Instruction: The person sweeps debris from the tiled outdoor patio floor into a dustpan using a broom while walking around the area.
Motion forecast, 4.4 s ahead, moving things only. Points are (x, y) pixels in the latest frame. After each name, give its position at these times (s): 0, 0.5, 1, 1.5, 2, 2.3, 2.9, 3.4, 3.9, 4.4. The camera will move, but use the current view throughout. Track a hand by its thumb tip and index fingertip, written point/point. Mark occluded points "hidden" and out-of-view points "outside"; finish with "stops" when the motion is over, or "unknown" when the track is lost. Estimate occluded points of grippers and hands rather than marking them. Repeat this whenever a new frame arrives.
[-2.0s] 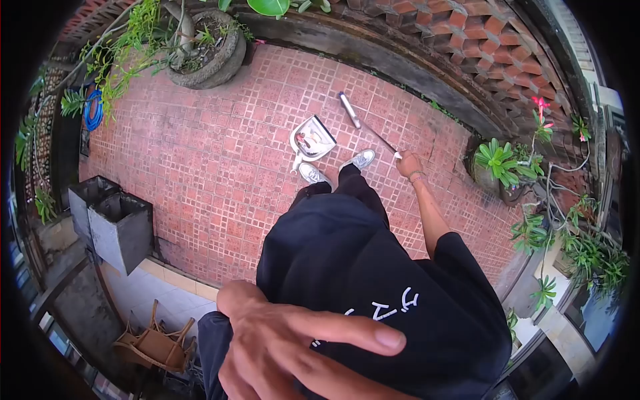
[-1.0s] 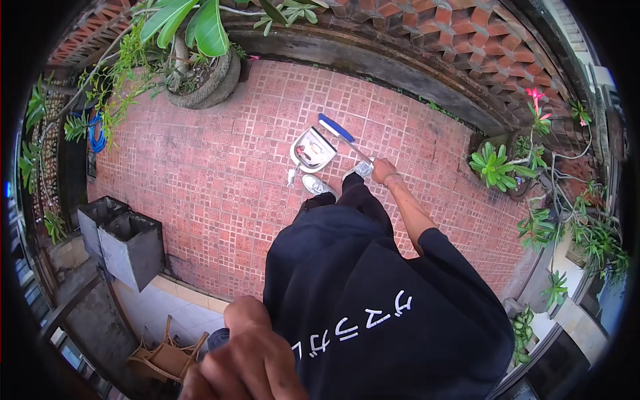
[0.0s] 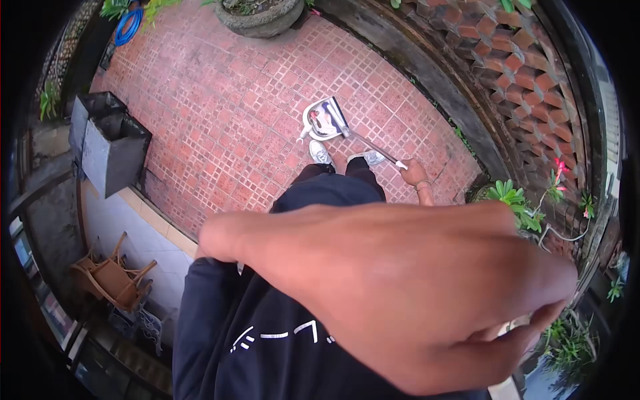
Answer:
long-handled broom with blue bristles: (356, 136) (384, 116) (373, 129) (404, 154) (367, 134) (360, 126) (413, 134) (421, 120) (419, 100) (412, 95)
white long-handled dustpan: (322, 121) (322, 121) (322, 121) (322, 121) (322, 121) (322, 121) (328, 115) (358, 82) (347, 65) (318, 55)
left hand: outside/(489, 383) (396, 363)/(405, 345) (517, 325)/(555, 295) (477, 379)/(506, 382) (444, 365)/(523, 359) (309, 99)/(303, 72) (302, 132)/(292, 129) (283, 132)/(288, 132) (317, 128)/(319, 125) (289, 113)/(291, 112)
right hand: (402, 169)/(401, 162) (400, 158)/(402, 154) (411, 173)/(411, 168) (422, 197)/(425, 195) (383, 169)/(385, 165) (398, 174)/(399, 167) (427, 198)/(430, 194) (449, 166)/(451, 164) (447, 136)/(450, 138) (436, 137)/(440, 137)

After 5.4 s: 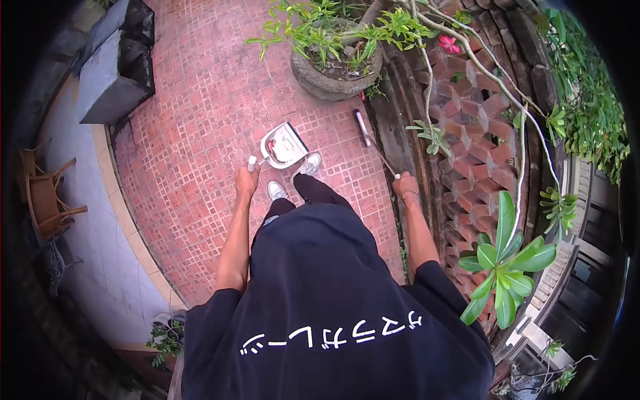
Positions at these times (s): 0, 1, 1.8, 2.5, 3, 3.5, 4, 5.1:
long-handled broom with blue bristles: (373, 143) (338, 112) (281, 114) (197, 137) (213, 136) (284, 169) (261, 209) (196, 127)
white long-handled dustpan: (283, 147) (283, 123) (204, 135) (181, 147) (183, 150) (189, 156) (198, 180) (160, 205)
left hand: (257, 164)/(253, 167) (258, 147)/(253, 148) (172, 165)/(173, 163) (154, 180)/(155, 178) (152, 186)/(153, 184) (151, 186)/(153, 186) (158, 199)/(159, 196) (141, 241)/(143, 240)
right hand: (399, 179)/(403, 178) (369, 162)/(370, 160) (303, 166)/(309, 162) (233, 164)/(239, 161) (229, 166)/(233, 167) (283, 240)/(289, 239) (257, 246)/(261, 245) (202, 142)/(206, 143)

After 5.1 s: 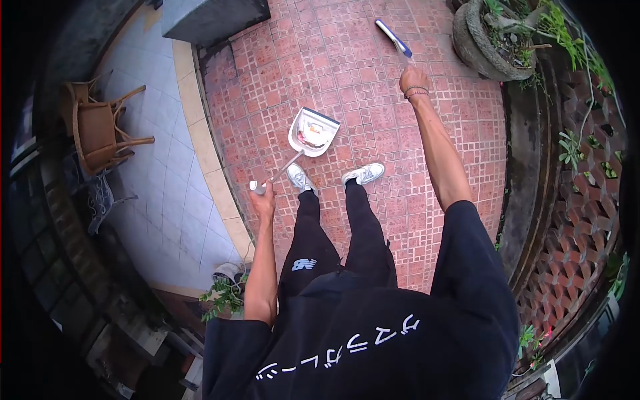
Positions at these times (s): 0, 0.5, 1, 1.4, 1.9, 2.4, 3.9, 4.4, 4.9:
long-handled broom with blue bristles: (401, 50) (318, 115) (306, 44) (254, 115) (223, 97) (176, 151) (177, 188) (162, 195) (198, 265)
white long-handled dustpan: (312, 134) (288, 138) (252, 145) (224, 152) (191, 165) (181, 175) (181, 202) (195, 254) (210, 268)
left hand: (269, 181)/(268, 179) (266, 178)/(268, 179) (236, 186)/(242, 189) (222, 184)/(226, 187) (198, 206)/(198, 203) (191, 206)/(192, 204) (195, 234)/(196, 233) (212, 279)/(213, 278) (228, 290)/(230, 289)
right hand: (408, 70)/(408, 74) (370, 137)/(374, 137) (348, 75)/(355, 73) (300, 128)/(308, 126) (257, 114)/(264, 111) (195, 131)/(200, 126) (181, 163)/(184, 159) (168, 182)/(168, 178) (187, 242)/(188, 237)

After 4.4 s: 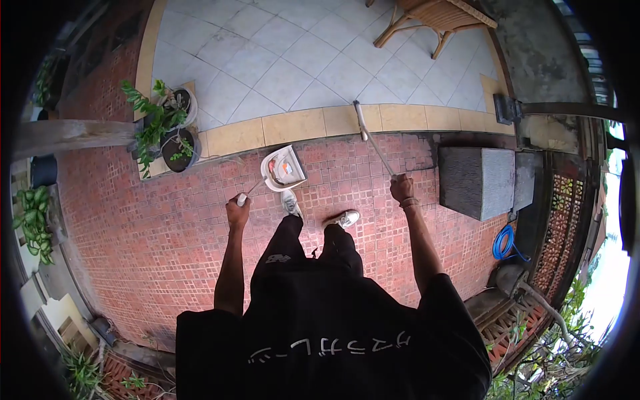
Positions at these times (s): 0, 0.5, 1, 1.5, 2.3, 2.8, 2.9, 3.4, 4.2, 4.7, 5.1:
long-handled broom with blue bristles: (371, 141) (266, 172) (349, 159) (275, 189) (344, 274) (317, 336) (310, 345) (292, 316) (309, 280) (278, 255) (286, 310)
white long-handled dustpan: (282, 170) (251, 177) (244, 178) (246, 180) (263, 211) (262, 233) (267, 238) (286, 251) (272, 221) (270, 225) (271, 219)
left hand: (247, 197)/(246, 194) (223, 208)/(223, 207) (210, 217)/(210, 216) (210, 214)/(209, 212) (208, 219)/(206, 219) (214, 220)/(208, 214) (214, 222)/(209, 216) (243, 213)/(240, 209) (246, 189)/(249, 180) (245, 196)/(247, 188) (253, 179)/(250, 173)
right hand: (390, 180)/(393, 179) (322, 195)/(327, 196) (366, 205)/(369, 204) (313, 220)/(317, 221) (324, 311)/(323, 313) (302, 356)/(304, 359) (300, 360)/(302, 362) (276, 326)/(277, 325) (285, 285)/(283, 285) (271, 297)/(271, 299) (255, 317)/(255, 318)

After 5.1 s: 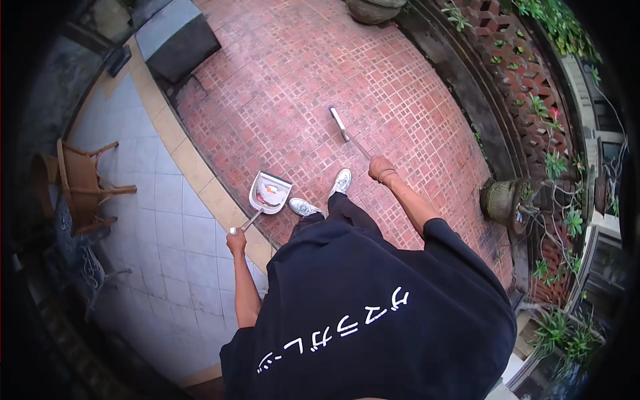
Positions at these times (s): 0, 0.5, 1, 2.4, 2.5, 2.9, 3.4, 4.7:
long-handled broom with blue bristles: (349, 138) (393, 226) (398, 232) (466, 96) (460, 94) (434, 73) (477, 66) (467, 82)
white long-handled dustpan: (269, 194) (301, 172) (360, 141) (406, 91) (408, 84) (415, 73) (438, 67) (453, 76)
left hand: (240, 229)/(239, 232) (256, 209)/(256, 210) (302, 144)/(302, 144) (383, 93)/(379, 92) (389, 87)/(385, 86) (406, 76)/(402, 76) (432, 80)/(428, 79) (452, 87)/(449, 82)
right hand: (373, 167)/(376, 166) (400, 252)/(400, 258) (404, 246)/(401, 249) (470, 117)/(467, 119) (462, 111)/(460, 113) (465, 92)/(466, 94) (480, 76)/(480, 77) (496, 92)/(496, 92)

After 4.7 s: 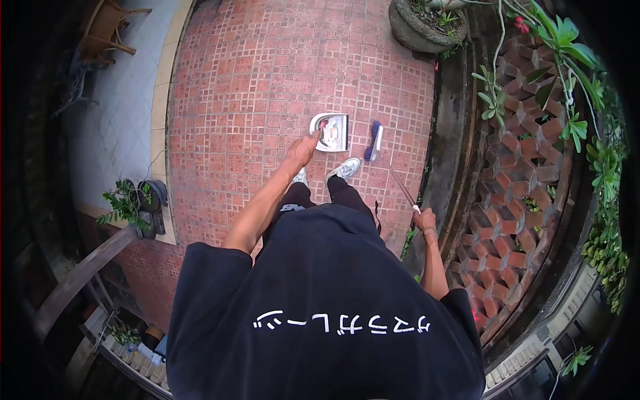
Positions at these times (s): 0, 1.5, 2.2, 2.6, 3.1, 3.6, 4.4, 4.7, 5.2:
long-handled broom with blue bristles: (386, 163) (353, 215) (314, 225) (318, 215) (238, 215) (239, 215) (204, 221) (173, 229) (156, 218)
white long-handled dustpan: (330, 133) (315, 217) (284, 231) (243, 227) (202, 215) (177, 208) (158, 215) (155, 221) (131, 225)
left hand: (309, 144)/(315, 135) (300, 224)/(310, 214) (268, 242)/(269, 233) (218, 232)/(217, 224) (192, 220)/(193, 213) (160, 218)/(159, 211) (139, 224)/(137, 220) (139, 225)/(137, 221) (126, 235)/(124, 232)
right hand: (415, 210)/(421, 210) (385, 247)/(389, 247) (343, 241)/(349, 238) (337, 235)/(343, 233) (257, 242)/(264, 240) (244, 243)/(251, 243) (209, 245)/(215, 245) (185, 245)/(190, 245) (165, 231)/(169, 229)

